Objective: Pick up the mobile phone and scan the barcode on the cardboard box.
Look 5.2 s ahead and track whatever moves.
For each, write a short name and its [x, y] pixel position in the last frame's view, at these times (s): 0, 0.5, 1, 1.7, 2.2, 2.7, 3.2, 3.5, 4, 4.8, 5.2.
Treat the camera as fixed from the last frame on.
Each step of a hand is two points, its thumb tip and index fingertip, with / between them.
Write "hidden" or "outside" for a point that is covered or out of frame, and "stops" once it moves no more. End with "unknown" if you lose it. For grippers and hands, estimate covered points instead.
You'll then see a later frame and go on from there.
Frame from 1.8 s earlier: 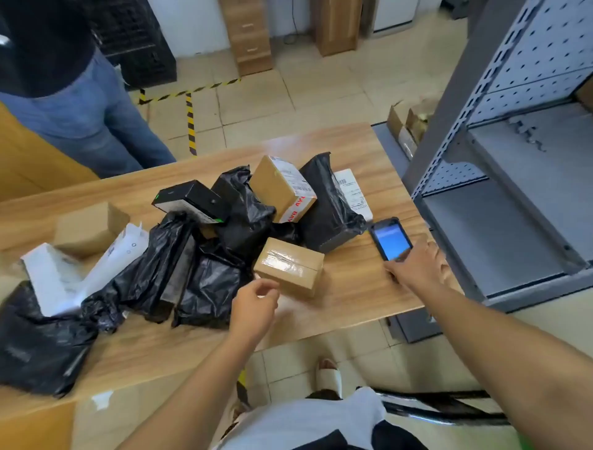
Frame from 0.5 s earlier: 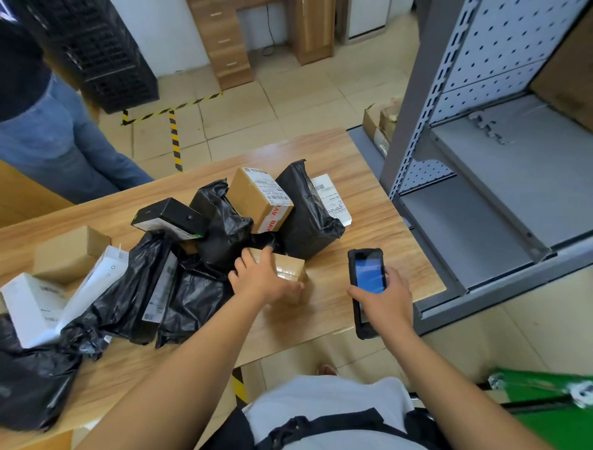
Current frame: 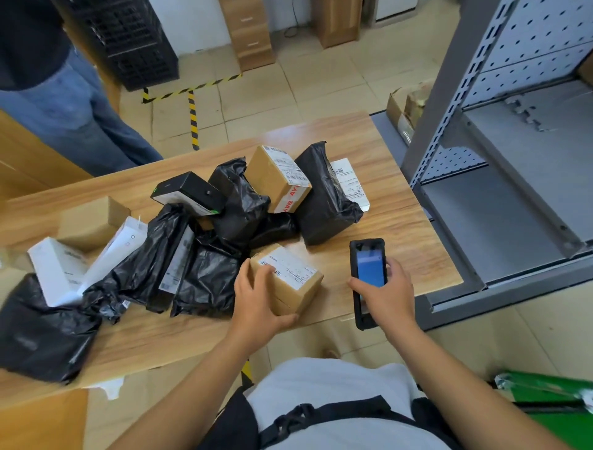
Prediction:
black mobile phone: [370, 282] [359, 289] [345, 294] [345, 313] [355, 314] [373, 312] [366, 308] [348, 303] [335, 314] [327, 329] [329, 338]
small cardboard box with barcode label: [287, 277] [277, 286] [283, 285] [283, 285] [281, 275] [299, 272] [298, 271] [297, 282] [290, 281] stops
left hand: [301, 316]/[273, 269] [269, 324]/[266, 270] [307, 262]/[302, 243] [303, 251]/[303, 247] [293, 303]/[271, 271] [276, 279]/[281, 258] [293, 291]/[274, 253] [284, 303]/[282, 255] [283, 301]/[278, 262] stops
right hand: [350, 279]/[379, 258] [337, 287]/[363, 262] [328, 297]/[335, 260] [335, 305]/[327, 278] [345, 303]/[341, 280] [364, 297]/[361, 275] [356, 289]/[346, 293] [342, 282]/[331, 290] [299, 311]/[330, 298] [291, 325]/[329, 321] [293, 337]/[338, 332]

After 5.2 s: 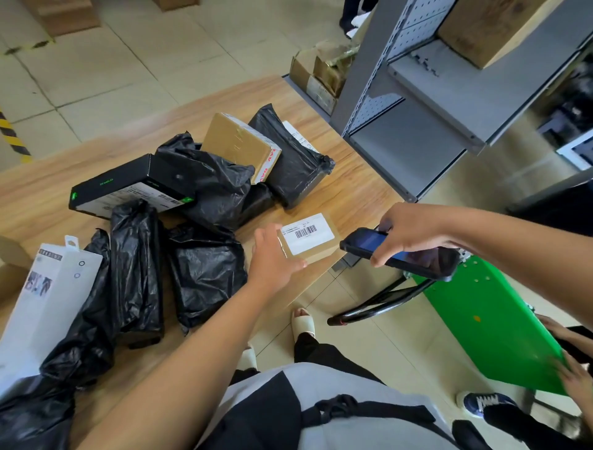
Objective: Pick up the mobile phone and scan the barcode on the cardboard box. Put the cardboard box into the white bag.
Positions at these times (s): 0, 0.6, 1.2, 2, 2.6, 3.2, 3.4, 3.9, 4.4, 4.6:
black mobile phone: [399, 254] [388, 249] [338, 235] outside outside outside outside outside outside outside
small cardboard box with barcode label: [309, 239] [304, 241] [248, 286] outside outside outside outside outside outside outside
left hand: [306, 263]/[283, 227] [306, 263]/[283, 228] [273, 320]/[218, 308] outside unknown
right hand: [373, 268]/[395, 251] [379, 246]/[369, 252] [333, 235]/[316, 242] outside outside outside outside outside unknown

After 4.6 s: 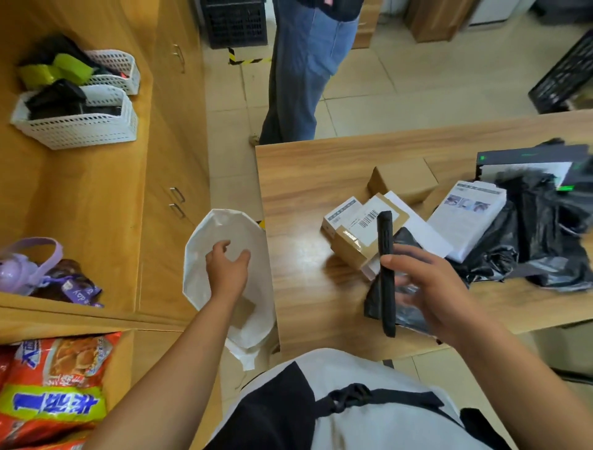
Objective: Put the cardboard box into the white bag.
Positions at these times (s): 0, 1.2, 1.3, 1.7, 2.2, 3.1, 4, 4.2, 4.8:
black mobile phone: [387, 274] [433, 269] [421, 270] [394, 274] [389, 280] [397, 326] [398, 325] [388, 321] [348, 300]
small cardboard box with barcode label: [368, 230] [320, 247] [312, 265] [314, 297] [314, 297] [314, 293] [316, 291] [317, 293] [271, 272]
left hand: [247, 250]/[229, 240] [322, 282]/[292, 241] [314, 300]/[286, 257] [311, 332]/[288, 284] [300, 303]/[276, 290] [306, 305]/[290, 280] [310, 320]/[295, 272] [304, 324]/[296, 276] [265, 305]/[242, 268]
right hand: [378, 262]/[373, 250] [435, 256]/[410, 245] [418, 258]/[401, 245] [390, 265]/[373, 255] [383, 271]/[371, 259] [357, 329]/[379, 317] [361, 327]/[383, 317] [356, 321]/[366, 307] [330, 295]/[338, 265]

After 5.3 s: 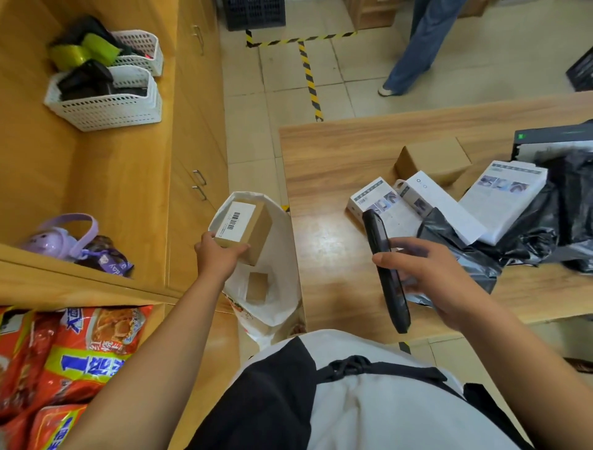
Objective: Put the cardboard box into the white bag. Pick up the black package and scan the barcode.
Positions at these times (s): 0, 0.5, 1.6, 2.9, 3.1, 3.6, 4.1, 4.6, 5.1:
black mobile phone: [386, 271] [421, 274] [586, 284] [544, 296] [537, 296] [540, 291] [525, 291] [519, 288] [507, 298]
small cardboard box with barcode label: [243, 230] [307, 290] stops
black plastic package with shipping label: [452, 249] [452, 249] [500, 278] [419, 300] [435, 304] [421, 303] [410, 302] [377, 293] [369, 297]
left hand: [248, 244]/[216, 233] [261, 237]/[240, 226] [428, 281]/[411, 265] [402, 338]/[386, 310] [380, 315]/[377, 297] [349, 288]/[390, 262] [346, 303]/[377, 268] [359, 315]/[304, 281] [364, 286]/[299, 288]
right hand: [378, 258]/[373, 244] [412, 262]/[405, 248] [574, 272]/[563, 268] [539, 289]/[510, 269] [528, 289]/[505, 272] [536, 283]/[511, 267] [520, 278]/[499, 263] [532, 281]/[482, 260] [505, 291]/[472, 272]

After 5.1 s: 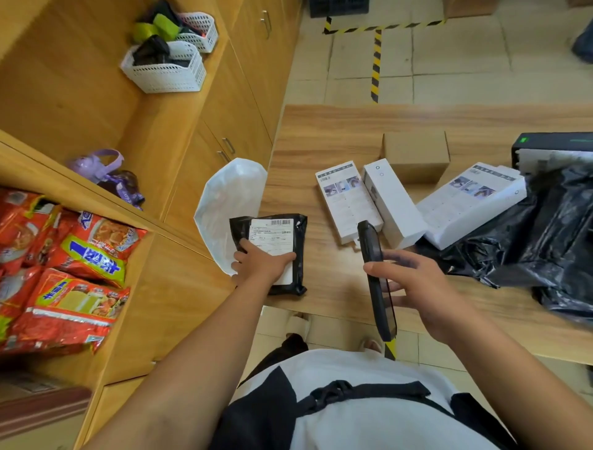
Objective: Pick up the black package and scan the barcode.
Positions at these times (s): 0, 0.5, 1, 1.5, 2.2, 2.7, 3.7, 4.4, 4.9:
black mobile phone: [377, 280] [371, 274] [345, 269] [339, 287] [329, 300] [337, 300] [358, 273] [344, 254] [317, 244]
black plastic package with shipping label: [271, 252] [293, 248] [290, 247] [288, 246] [288, 248] [289, 249] [281, 247] [238, 208] [220, 191]
left hand: [295, 254]/[241, 240] [271, 253]/[263, 233] [296, 272]/[299, 228] [297, 273]/[302, 231] [296, 273]/[303, 233] [294, 276]/[303, 234] [298, 280]/[271, 245] [256, 236]/[227, 208] [236, 210]/[213, 188]
right hand: [361, 267]/[366, 254] [355, 260]/[365, 250] [327, 254]/[339, 248] [307, 287]/[342, 269] [302, 302]/[331, 286] [312, 302]/[339, 286] [339, 256]/[363, 236] [326, 240]/[347, 220] [306, 231]/[322, 216]

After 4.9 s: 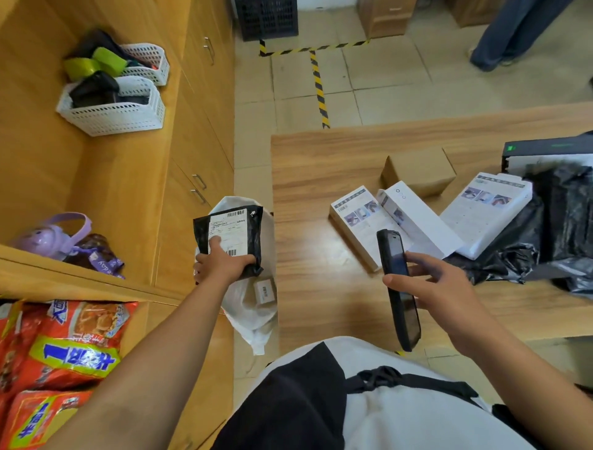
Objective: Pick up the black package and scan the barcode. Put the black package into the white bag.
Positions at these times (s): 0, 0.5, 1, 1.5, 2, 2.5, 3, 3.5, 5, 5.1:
black mobile phone: [399, 289] [405, 297] [486, 303] [550, 311] [549, 300] [505, 305] [522, 307] [515, 307] [485, 296] [475, 298]
black plastic package with shipping label: [229, 239] [264, 289] hidden hidden hidden hidden hidden hidden hidden hidden
white product box with hang tab: hidden hidden [371, 225] [363, 224] [355, 264] [366, 282] [358, 281] [367, 286] [350, 270] [351, 269]
left hand: [253, 258]/[217, 238] [268, 254]/[255, 237] [383, 264]/[378, 237] [405, 269]/[406, 234] [395, 302]/[383, 280] [400, 319]/[371, 294] [378, 318]/[362, 300] [390, 314]/[368, 293] [342, 270]/[340, 244] [342, 270]/[343, 245]
right hand: [383, 278]/[393, 258] [389, 282]/[399, 263] [474, 286]/[481, 271] [553, 295]/[534, 276] [547, 290]/[521, 269] [500, 294]/[485, 265] [515, 295]/[501, 274] [511, 295]/[495, 269] [470, 284]/[470, 263] [459, 287]/[460, 265]

